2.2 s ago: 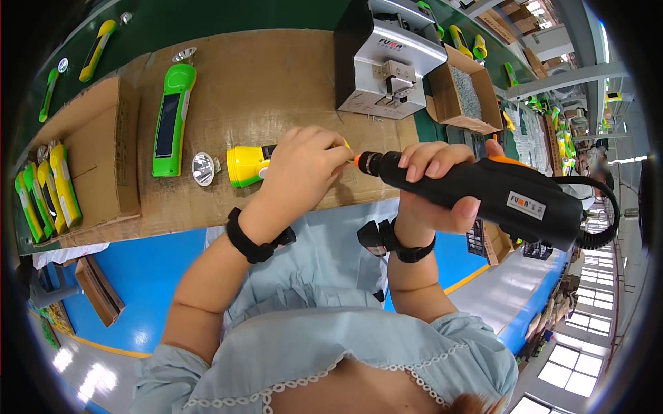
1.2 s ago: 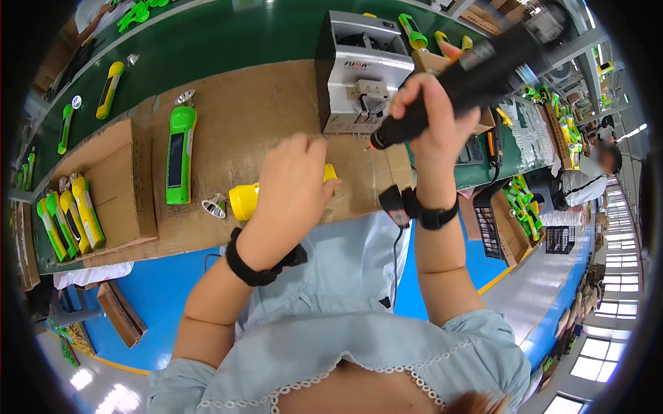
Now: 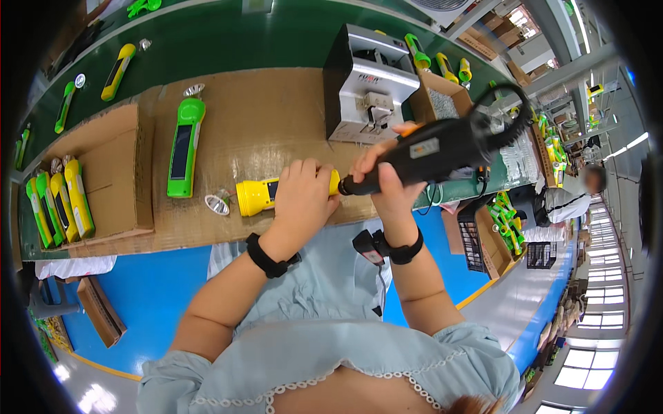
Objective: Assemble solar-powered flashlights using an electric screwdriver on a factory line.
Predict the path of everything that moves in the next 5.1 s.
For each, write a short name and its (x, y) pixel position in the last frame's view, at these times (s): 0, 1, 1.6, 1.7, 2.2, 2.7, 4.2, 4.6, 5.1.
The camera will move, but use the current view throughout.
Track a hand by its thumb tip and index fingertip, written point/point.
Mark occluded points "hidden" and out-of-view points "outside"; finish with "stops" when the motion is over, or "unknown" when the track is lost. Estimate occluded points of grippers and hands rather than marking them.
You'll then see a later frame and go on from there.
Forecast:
black electric screwdriver: (425, 155) (454, 147) (380, 119) (369, 110) (352, 93) (467, 72) (404, 149) (479, 170) (532, 184)
yellow solar flashlight: (285, 190) (291, 190) (303, 190) (302, 187) (301, 185) (309, 189) (302, 187) (328, 186) (328, 186)
left hand: (333, 198)/(331, 170) (281, 210)/(273, 180) (300, 205)/(294, 174) (300, 203)/(294, 172) (298, 201)/(293, 170) (295, 207)/(294, 176) (308, 204)/(299, 176) (327, 201)/(328, 188) (362, 176)/(359, 170)
right hand: (384, 162)/(403, 124) (427, 135)/(436, 95) (334, 125)/(354, 89) (320, 126)/(337, 89) (303, 119)/(317, 83) (436, 57)/(460, 56) (352, 155)/(376, 109) (461, 188)/(457, 115) (496, 189)/(505, 137)

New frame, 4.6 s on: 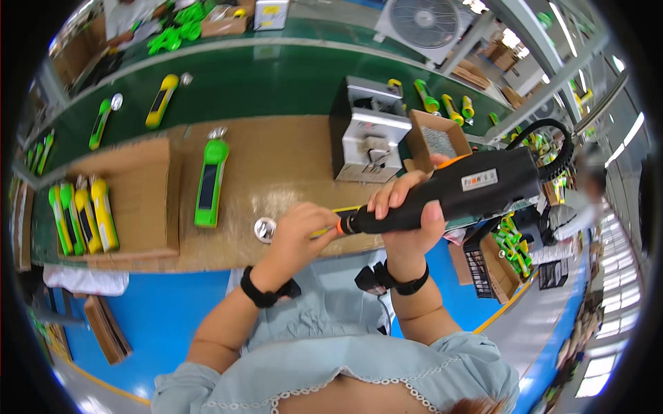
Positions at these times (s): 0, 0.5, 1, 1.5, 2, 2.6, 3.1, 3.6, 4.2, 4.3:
black electric screwdriver: (451, 194) (507, 200) (475, 127) (430, 102) (441, 177) (388, 172) (353, 162) (496, 202) (441, 164) (443, 164)
yellow solar flashlight: (334, 220) (334, 220) (334, 220) (323, 222) (319, 222) (313, 225) (311, 225) (280, 222) (330, 82) (330, 82)
left hand: (335, 233)/(335, 222) (364, 210)/(361, 206) (334, 134)/(332, 116) (312, 239)/(305, 214) (308, 237)/(307, 211) (310, 236)/(308, 212) (299, 238)/(305, 212) (275, 248)/(260, 230) (232, 195)/(211, 176) (235, 200)/(215, 180)
right hand: (433, 209)/(433, 152) (470, 208)/(479, 163) (443, 128)/(461, 109) (401, 110)/(419, 98) (394, 183)/(409, 148) (333, 192)/(358, 168) (306, 197)/(333, 162) (451, 213)/(468, 189) (401, 184)/(426, 164) (407, 176)/(430, 158)

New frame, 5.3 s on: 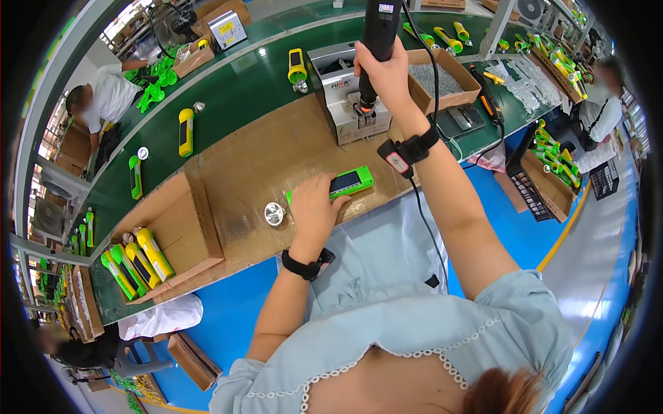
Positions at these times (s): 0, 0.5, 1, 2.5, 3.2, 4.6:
black electric screwdriver: (378, 41) (411, 95) (388, 102) (400, 77) (411, 115) (375, 45)
left hand: (348, 198)/(335, 179) (346, 204)/(335, 186) (346, 202)/(334, 182) (370, 188)/(357, 170) (370, 188)/(358, 168) (316, 209)/(302, 189)
right hand: (355, 48)/(366, 41) (378, 109)/(384, 73) (363, 118)/(366, 91) (372, 85)/(382, 65) (376, 130)/(386, 100) (353, 52)/(364, 44)

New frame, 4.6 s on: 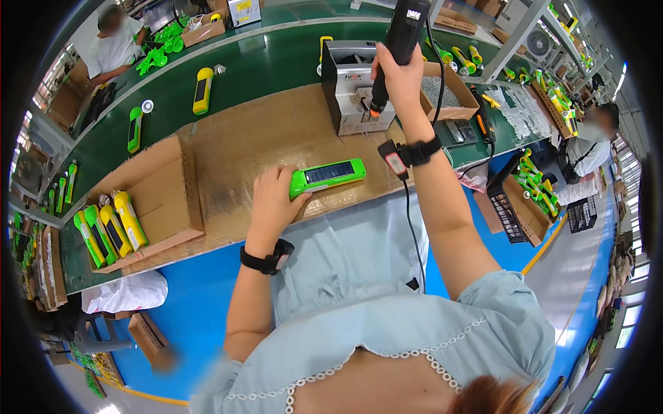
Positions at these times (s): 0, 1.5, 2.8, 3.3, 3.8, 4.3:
black electric screwdriver: (399, 47) (412, 65) (388, 107) (376, 114) (410, 112) (464, 93)
green solar flashlight: (316, 178) (339, 176) (327, 181) (325, 180) (338, 174) (338, 174)
left hand: (307, 194)/(297, 170) (329, 189)/(320, 166) (326, 197)/(318, 167) (327, 196)/(318, 168) (337, 188)/(333, 175) (337, 72)/(332, 69)
right hand: (377, 48)/(389, 43) (375, 62)/(391, 45) (346, 124)/(359, 92) (339, 132)/(352, 103) (380, 127)/(382, 94) (428, 100)/(439, 76)

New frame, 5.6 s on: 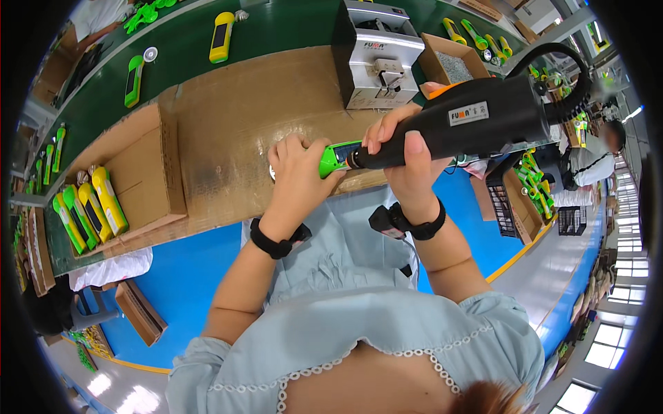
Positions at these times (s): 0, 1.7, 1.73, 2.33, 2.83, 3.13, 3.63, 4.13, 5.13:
black electric screwdriver: (461, 124) (517, 106) (515, 104) (481, 102) (474, 97) (476, 52) (445, 25) (444, 113) (427, 98)
green solar flashlight: (334, 158) (354, 151) (355, 151) (350, 153) (350, 153) (350, 153) (346, 156) (334, 156) (331, 153)
left hand: (337, 174)/(327, 148) (369, 143)/(369, 136) (369, 143)/(368, 137) (348, 193)/(351, 176) (358, 207)/(355, 204) (361, 18)/(354, 16) (338, 183)/(324, 150) (332, 172)/(323, 146) (323, 164)/(317, 141)
right hand: (399, 131)/(416, 84) (499, 112)/(497, 70) (494, 106)/(496, 69) (440, 101)/(461, 81) (427, 102)/(459, 75) (436, 43)/(464, 33) (413, 28)/(431, 20) (394, 128)/(407, 75) (394, 129)/(381, 61)

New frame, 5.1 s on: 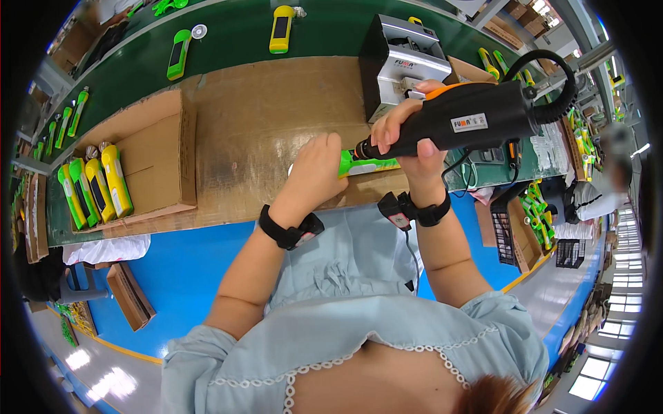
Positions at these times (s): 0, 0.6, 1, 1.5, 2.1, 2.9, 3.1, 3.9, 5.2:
black electric screwdriver: (456, 122) (442, 127) (432, 135) (525, 183) (500, 114) (478, 79) (497, 135) (444, 120) (479, 115)
green solar flashlight: (350, 164) (351, 172) (354, 170) (310, 148) (359, 15) stops
yellow solar flashlight: (281, 29) (281, 29) (281, 29) (281, 29) (289, 36) (331, 175) (351, 159) (346, 159) (339, 175)
left hand: (339, 173)/(337, 150) (343, 187)/(345, 162) (340, 182)/(344, 163) (303, 174)/(290, 153) (290, 62)/(290, 40) (349, 203)/(340, 171) (375, 177)/(366, 149) (368, 177)/(367, 149) (371, 188)/(370, 162)
right hand: (423, 147)/(415, 80) (394, 153)/(393, 103) (370, 160)/(386, 113) (499, 206)/(491, 128) (468, 109)/(490, 87) (450, 75)/(459, 51) (456, 138)/(466, 94) (395, 136)/(414, 113) (433, 120)/(451, 85)

